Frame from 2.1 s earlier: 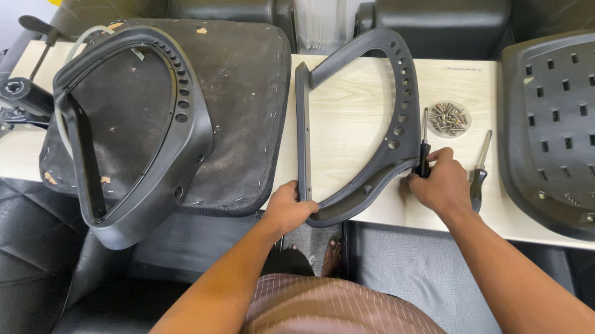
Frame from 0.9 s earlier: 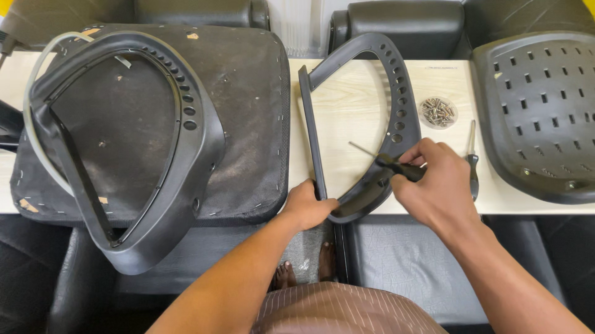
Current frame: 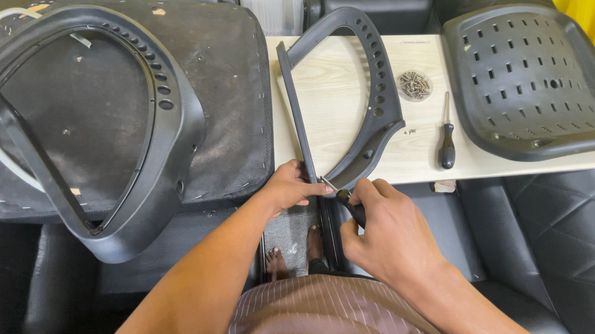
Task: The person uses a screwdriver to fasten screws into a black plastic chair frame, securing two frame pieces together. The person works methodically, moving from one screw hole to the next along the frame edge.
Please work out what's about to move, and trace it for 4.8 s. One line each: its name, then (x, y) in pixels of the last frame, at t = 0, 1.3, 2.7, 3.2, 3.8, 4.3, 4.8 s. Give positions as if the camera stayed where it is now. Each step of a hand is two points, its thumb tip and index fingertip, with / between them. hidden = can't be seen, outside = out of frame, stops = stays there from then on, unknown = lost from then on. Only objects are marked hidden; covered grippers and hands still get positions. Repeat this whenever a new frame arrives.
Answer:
black-handled screwdriver: (346, 199) (333, 190) (346, 177) (342, 179) (338, 182) (345, 180) (345, 182)
right hand: (354, 218)/(358, 203) (333, 206)/(348, 187) (353, 182)/(363, 165) (345, 186)/(365, 180) (341, 181)/(365, 168) (348, 183)/(366, 166) (343, 189)/(362, 162)

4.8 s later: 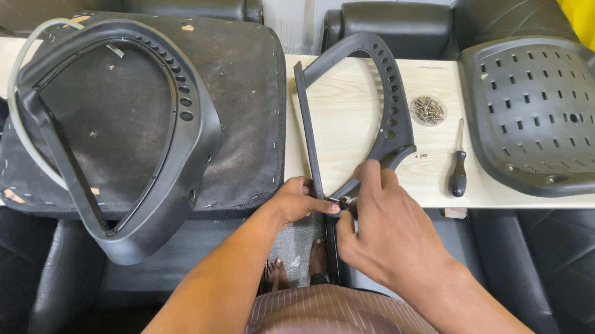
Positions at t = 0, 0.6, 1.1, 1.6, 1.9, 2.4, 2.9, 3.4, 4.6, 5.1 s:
right hand: (344, 209)/(365, 184) (348, 200)/(368, 198) (351, 202)/(372, 199) (350, 202)/(374, 195) (344, 210)/(362, 203) (346, 210)/(361, 193) (350, 207)/(368, 195) (343, 201)/(359, 186) (344, 206)/(364, 194) (345, 209)/(362, 194)

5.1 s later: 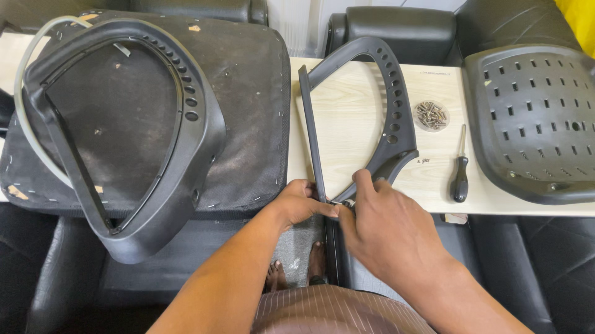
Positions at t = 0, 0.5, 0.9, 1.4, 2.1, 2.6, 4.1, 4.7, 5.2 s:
right hand: (349, 212)/(366, 197) (347, 208)/(368, 172) (354, 202)/(379, 194) (344, 210)/(367, 198) (349, 211)/(365, 185) (353, 211)/(367, 184) (362, 207)/(370, 181) (361, 199)/(370, 182) (352, 217)/(362, 204)

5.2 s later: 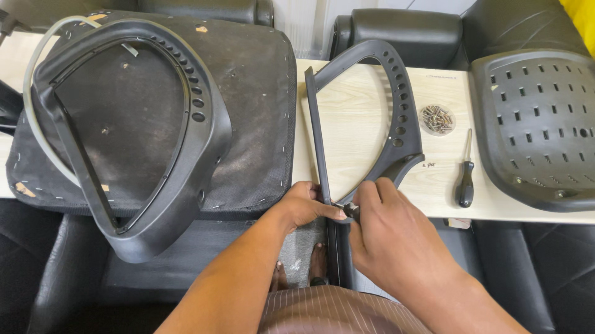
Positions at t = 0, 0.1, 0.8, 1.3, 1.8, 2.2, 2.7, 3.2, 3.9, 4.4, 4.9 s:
black-handled screwdriver: (352, 211) (351, 210) (351, 215) (350, 216) (350, 211) (354, 213) (354, 213) (353, 210) (357, 212) (382, 189) (398, 177)
left hand: (341, 217)/(327, 191) (340, 219)/(327, 193) (340, 220)/(328, 194) (339, 219)/(328, 194) (340, 219)/(327, 194) (342, 216)/(327, 192) (342, 216)/(326, 191) (341, 216)/(331, 192) (343, 217)/(326, 191) (339, 207)/(326, 190) (330, 201)/(328, 199)
right hand: (358, 223)/(368, 209) (348, 217)/(366, 210) (348, 219)/(370, 226) (349, 220)/(369, 229) (349, 214)/(370, 211) (360, 226)/(372, 204) (360, 221)/(375, 203) (356, 214)/(372, 195) (353, 211)/(376, 206) (397, 182)/(417, 172) (421, 177)/(438, 170)

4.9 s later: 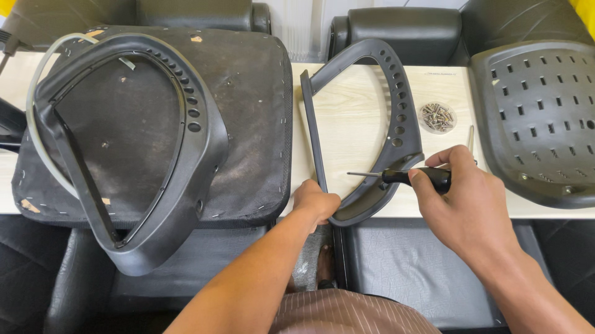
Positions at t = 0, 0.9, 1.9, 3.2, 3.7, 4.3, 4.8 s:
black plastic armrest frame with round holes: (390, 148) (382, 150) (383, 148) (380, 151) (379, 148) stops
black-handled screwdriver: (394, 176) (376, 185) (410, 188) (407, 168) stops
small metal screw: hidden (423, 166) (423, 166) (422, 167) (416, 164) (406, 137) (346, 175)
left hand: (331, 202)/(329, 200) (319, 202)/(306, 186) (314, 162)/(316, 144) (338, 186)/(340, 183) (333, 185)/(341, 183) (332, 187)/(340, 185) (333, 185)/(335, 183)
right hand: (417, 175)/(435, 167) (392, 208)/(404, 201) (407, 216)/(417, 201) (425, 171)/(425, 166) (421, 166)/(416, 164) (411, 138)/(411, 137) (351, 175)/(349, 161)

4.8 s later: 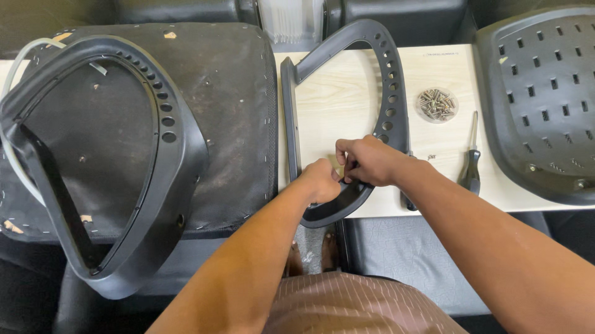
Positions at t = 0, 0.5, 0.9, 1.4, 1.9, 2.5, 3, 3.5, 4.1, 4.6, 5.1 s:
black-handled screwdriver: (410, 167) (410, 167) (410, 167) (410, 167) (410, 167) (436, 140) (383, 190) (379, 194) (375, 192) (371, 180) (374, 184)
right hand: (348, 178)/(345, 163) (347, 178)/(343, 163) (343, 180)/(343, 162) (347, 174)/(346, 159) (414, 171)/(431, 160) (436, 158)/(449, 151) (398, 202)/(397, 185) (396, 208)/(391, 191) (388, 205)/(386, 187) (374, 187)/(385, 171) (377, 191)/(386, 175)

